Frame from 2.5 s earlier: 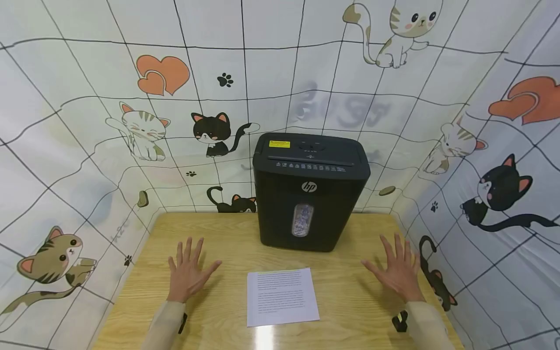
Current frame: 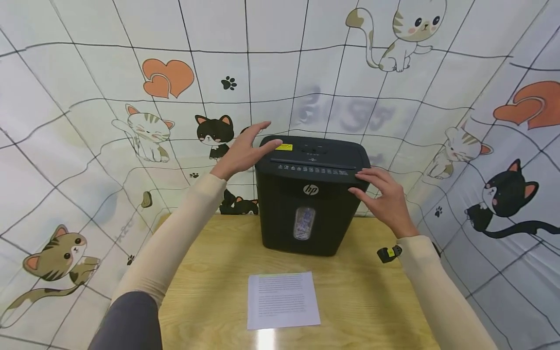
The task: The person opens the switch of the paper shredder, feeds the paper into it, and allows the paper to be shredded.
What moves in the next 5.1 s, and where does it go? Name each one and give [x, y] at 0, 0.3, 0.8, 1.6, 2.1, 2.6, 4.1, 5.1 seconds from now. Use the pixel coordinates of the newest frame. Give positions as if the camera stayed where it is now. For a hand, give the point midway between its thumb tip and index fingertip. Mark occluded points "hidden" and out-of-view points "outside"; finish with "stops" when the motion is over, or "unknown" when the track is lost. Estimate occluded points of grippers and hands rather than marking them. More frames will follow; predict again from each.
left hand: [278, 131] [292, 125] [313, 126] [322, 135] [318, 145] [317, 142] [317, 141] [318, 134]

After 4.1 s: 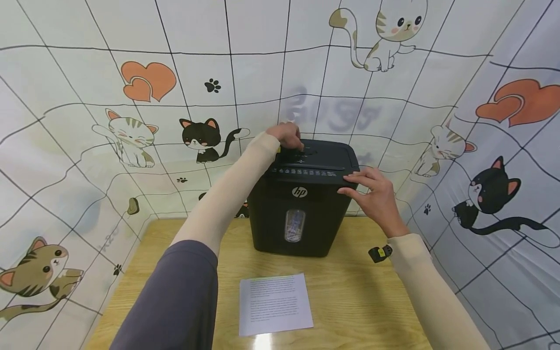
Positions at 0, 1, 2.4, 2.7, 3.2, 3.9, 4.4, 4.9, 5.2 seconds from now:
left hand: [305, 142] [306, 135] [260, 136] [246, 152] [234, 187] [230, 241] [243, 266] [256, 289] [261, 299]
right hand: [347, 186] [346, 185] [346, 185] [349, 187] [363, 194] [352, 232] [330, 256] [307, 274] [297, 286]

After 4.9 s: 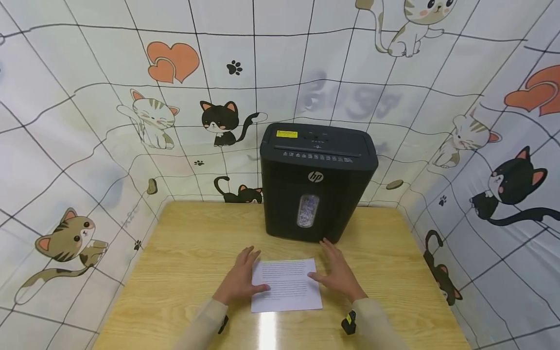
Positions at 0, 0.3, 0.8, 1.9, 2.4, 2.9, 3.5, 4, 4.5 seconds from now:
white sheet with printed text: [286, 285] [286, 285] [286, 285] [287, 286] [287, 285] [287, 285] [286, 278] [289, 270] [292, 256]
left hand: [268, 270] [273, 279] [273, 285] [273, 286] [273, 285] [267, 273] [263, 265] [264, 257] [266, 243]
right hand: [318, 258] [308, 270] [304, 276] [311, 266] [313, 264] [316, 259] [319, 256] [323, 249] [329, 236]

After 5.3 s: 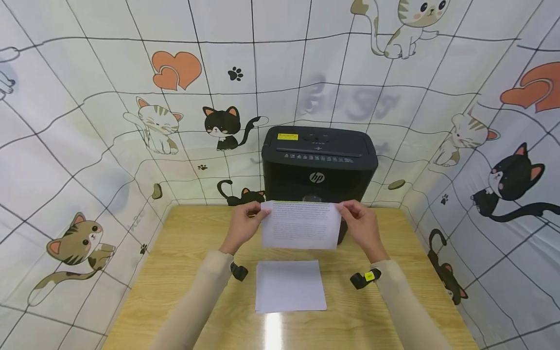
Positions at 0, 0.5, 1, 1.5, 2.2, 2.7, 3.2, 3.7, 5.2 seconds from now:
white sheet with printed text: [301, 226] [307, 205] [313, 188] [319, 166] [324, 138] [324, 126] [323, 129] [322, 133] [320, 138]
left hand: [270, 214] [276, 193] [281, 174] [285, 151] [289, 121] [292, 110] [292, 113] [291, 121] [290, 129]
right hand: [342, 207] [352, 187] [362, 169] [372, 145] [378, 114] [375, 105] [370, 108] [368, 116] [365, 124]

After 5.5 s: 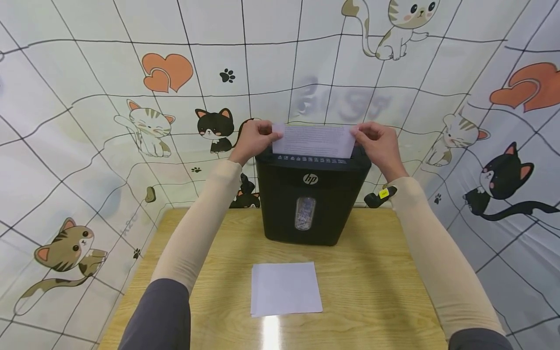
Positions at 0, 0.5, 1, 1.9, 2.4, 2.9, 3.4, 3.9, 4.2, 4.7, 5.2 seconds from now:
left hand: [283, 133] [286, 132] [282, 128] [262, 145] [252, 173] [249, 198] [249, 226] [257, 252] [263, 263] [272, 281] [272, 289]
right hand: [355, 130] [351, 132] [350, 133] [357, 152] [367, 172] [367, 195] [355, 220] [340, 246] [327, 257] [307, 276] [305, 281]

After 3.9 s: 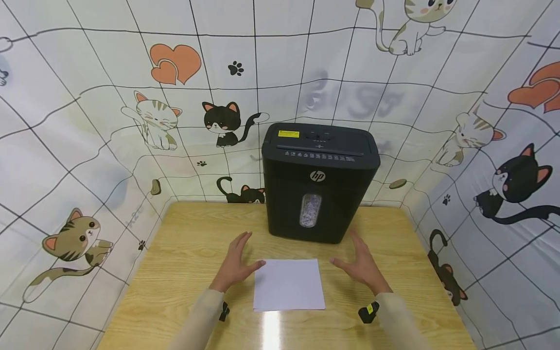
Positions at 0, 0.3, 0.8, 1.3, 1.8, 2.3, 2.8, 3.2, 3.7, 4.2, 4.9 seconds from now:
blank white sheet: [288, 284] [288, 284] [288, 284] [288, 284] [288, 284] [289, 285] [288, 285] [288, 280] [291, 269] [296, 253] [301, 235]
left hand: [261, 247] [266, 259] [275, 277] [275, 285] [275, 285] [275, 284] [266, 268] [265, 268] [263, 261] [268, 246] [271, 229]
right hand: [344, 244] [332, 255] [311, 273] [308, 278] [308, 276] [314, 269] [316, 265] [319, 263] [325, 252] [331, 237] [338, 221]

